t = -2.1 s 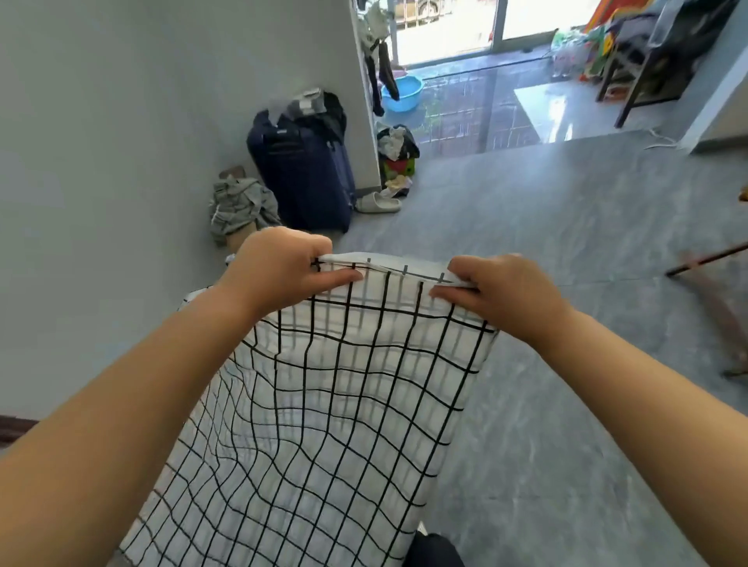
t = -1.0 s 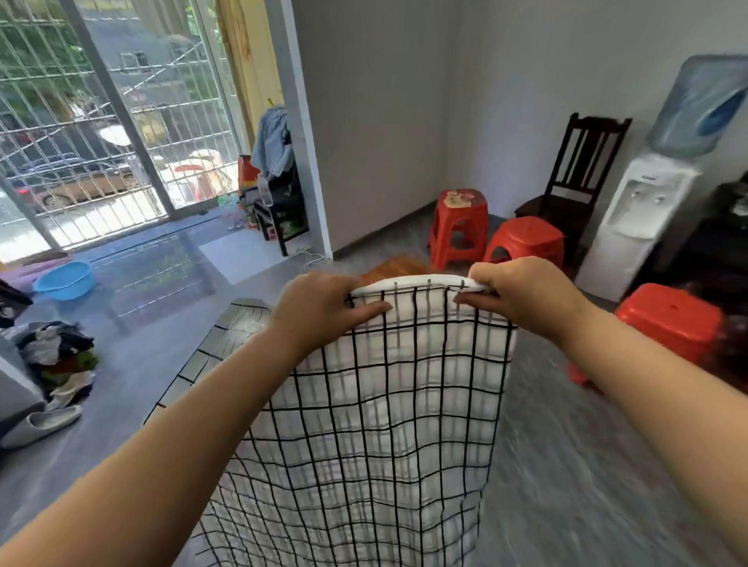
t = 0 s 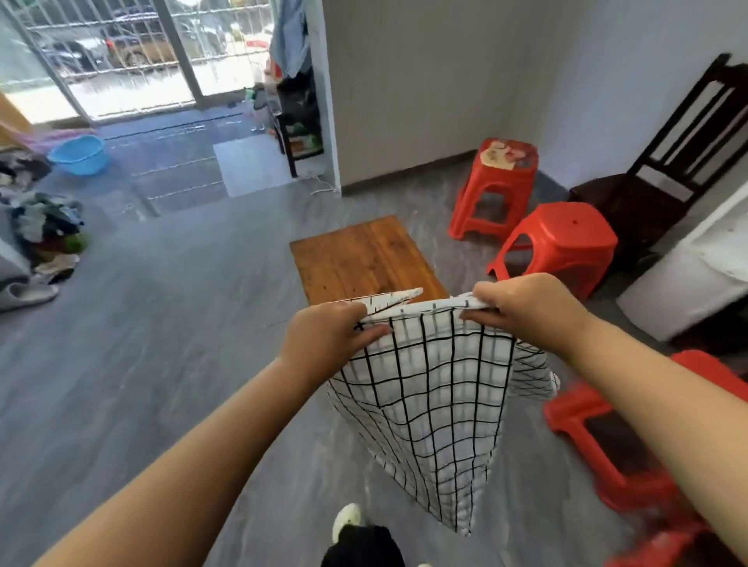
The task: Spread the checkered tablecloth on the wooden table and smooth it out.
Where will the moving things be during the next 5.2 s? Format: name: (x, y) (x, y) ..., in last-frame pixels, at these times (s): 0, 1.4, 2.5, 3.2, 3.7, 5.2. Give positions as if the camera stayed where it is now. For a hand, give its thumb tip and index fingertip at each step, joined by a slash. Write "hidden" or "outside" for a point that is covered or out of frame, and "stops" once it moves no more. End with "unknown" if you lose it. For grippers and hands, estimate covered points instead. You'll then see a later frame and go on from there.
white checkered tablecloth: (427, 397) (513, 307) (543, 257) (505, 300) (437, 296) (374, 268)
left hand: (387, 329)/(352, 332) (491, 282)/(465, 304) (518, 319)/(508, 315) (457, 296)/(442, 306) (389, 277)/(373, 282) (338, 248)/(321, 247)
right hand: (463, 312)/(497, 307) (523, 248)/(535, 241) (554, 217)/(567, 203) (549, 242)/(563, 229) (475, 248)/(489, 237) (389, 235)/(397, 227)

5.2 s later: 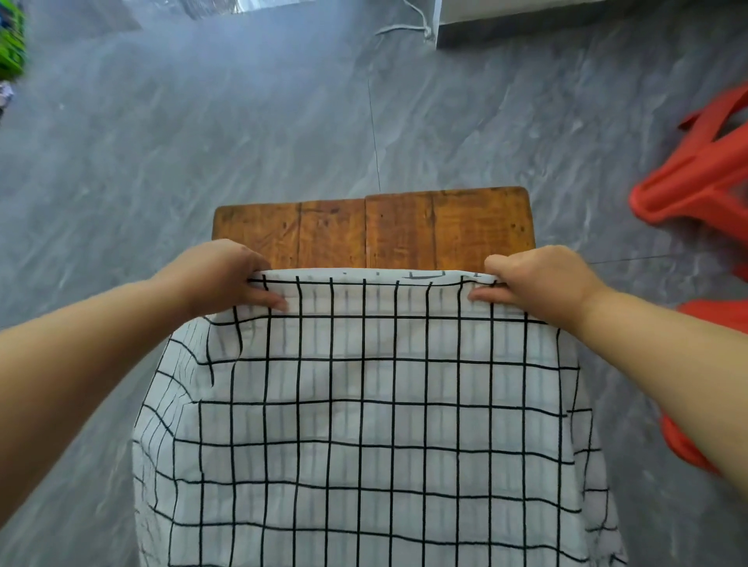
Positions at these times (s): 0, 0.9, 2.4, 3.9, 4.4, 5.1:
white checkered tablecloth: (368, 444) (367, 311) (375, 349) (334, 361) (334, 372) (311, 489)
left hand: (291, 308)/(242, 291) (306, 198)/(269, 185) (334, 229)/(324, 197) (234, 275)/(204, 242) (232, 423)/(201, 391) outside
right hand: (472, 297)/(513, 283) (442, 171)/(475, 161) (439, 215)/(451, 190) (242, 235)/(239, 201) (241, 391)/(232, 367) outside

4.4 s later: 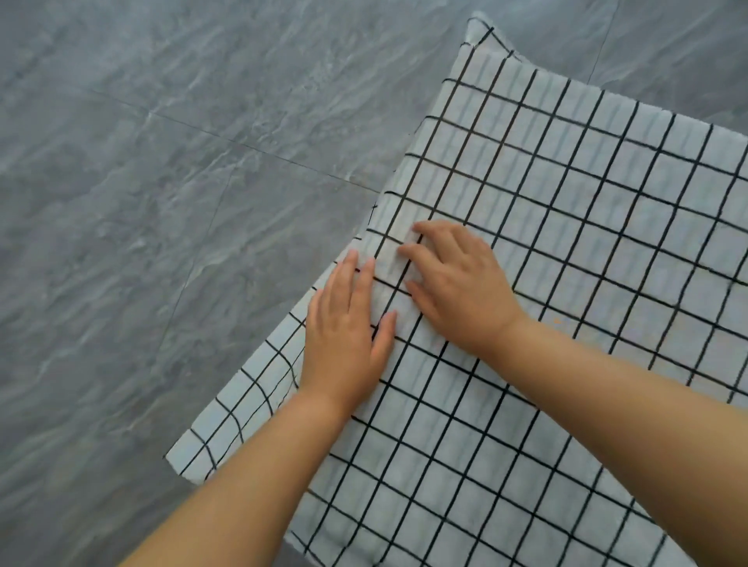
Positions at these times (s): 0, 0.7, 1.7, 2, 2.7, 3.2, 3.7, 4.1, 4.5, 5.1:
white checkered tablecloth: (549, 316) (476, 429) (432, 426) (393, 433) (382, 432) (386, 429) (374, 436) (373, 432) (387, 422) (402, 438)
left hand: (391, 310)/(369, 259) (279, 498)/(257, 429) (255, 465)/(234, 417) (214, 475)/(182, 431) (192, 457)/(188, 464) (199, 448)/(205, 445) (177, 455)/(177, 470) (177, 462)/(180, 464) (203, 450)/(200, 453) (257, 476)/(249, 430)
right hand: (413, 281)/(410, 249) (319, 520)/(319, 460) (264, 494)/(243, 442) (266, 486)/(248, 438) (264, 488)/(249, 438) stops

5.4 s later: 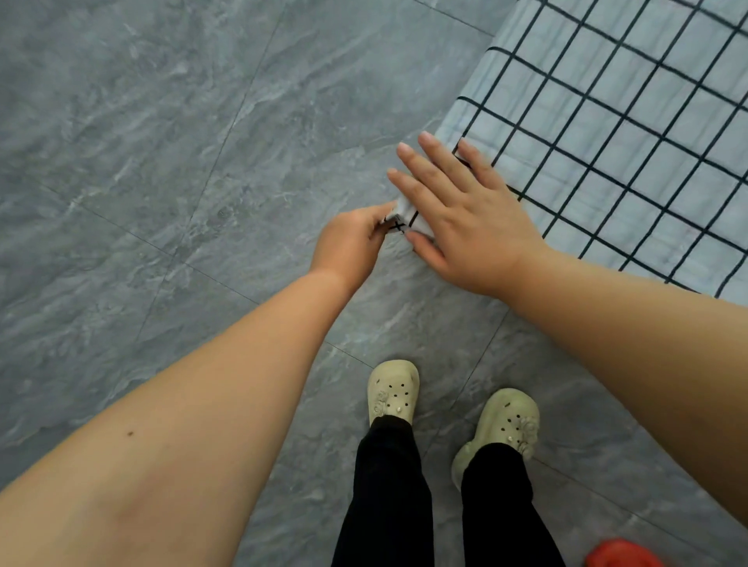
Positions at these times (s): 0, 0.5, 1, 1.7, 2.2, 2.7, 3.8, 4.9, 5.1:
white checkered tablecloth: (643, 129) (630, 126) (620, 128) (738, 162) outside outside outside outside (742, 195)
left hand: (390, 216)/(393, 226) (371, 245)/(379, 238) (337, 233)/(347, 230) (439, 251)/(457, 195) (660, 305)/(686, 281) (730, 422)/outside (693, 405)/outside (427, 230)/(529, 198) (442, 251)/(529, 197)
right hand: (409, 226)/(401, 163) (407, 227)/(401, 165) (406, 228)/(402, 166) (537, 186)/(525, 141) outside outside outside (712, 387)/(735, 308) (684, 392)/(727, 308)

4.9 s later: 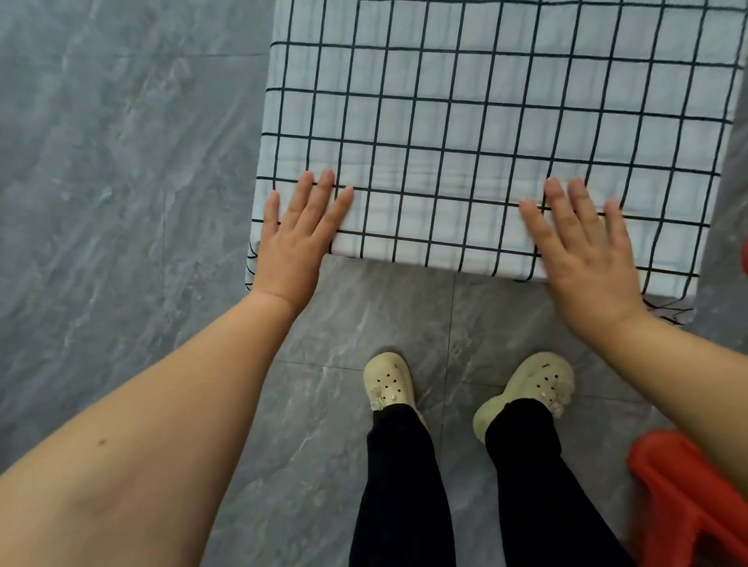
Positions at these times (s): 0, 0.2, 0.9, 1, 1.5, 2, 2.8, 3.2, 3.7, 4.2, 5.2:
white checkered tablecloth: (491, 117) (489, 118) (413, 86) (402, 100) (393, 146) (410, 156) (393, 166) (396, 170) (449, 170) (498, 169) (491, 169)
left hand: (290, 241)/(341, 185) (316, 251)/(341, 185) (527, 149)/(517, 108) (545, 115)/(532, 82) outside outside outside outside outside outside outside
right hand: (571, 264)/(533, 197) (555, 277)/(529, 199) (642, 214)/(654, 157) (683, 185)/(677, 140) outside outside outside outside outside outside outside

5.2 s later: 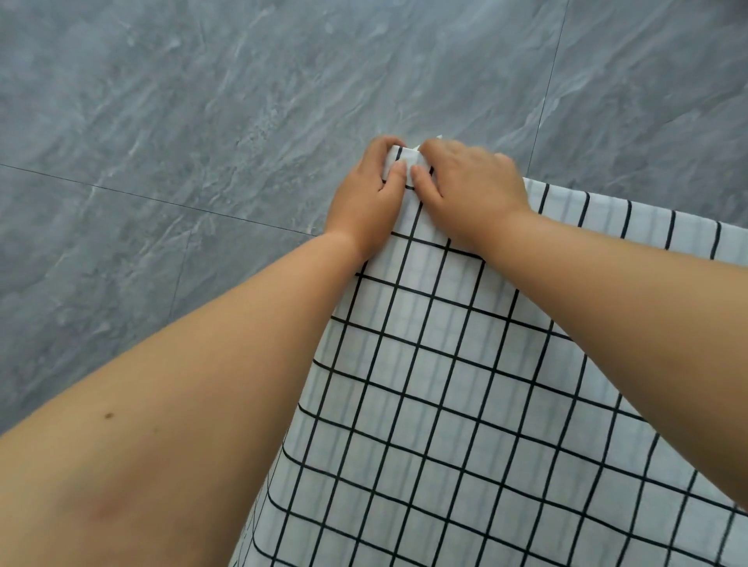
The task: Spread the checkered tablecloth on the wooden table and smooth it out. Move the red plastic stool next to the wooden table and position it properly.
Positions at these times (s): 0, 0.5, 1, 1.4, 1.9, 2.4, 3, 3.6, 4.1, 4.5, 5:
white checkered tablecloth: (503, 397) (513, 397) (463, 366) (465, 266) stops
left hand: (397, 160)/(405, 151) (440, 209)/(422, 134) (525, 415)/(531, 342) outside unknown
right hand: (416, 160)/(429, 155) (517, 251)/(546, 185) (654, 478)/(694, 405) outside unknown

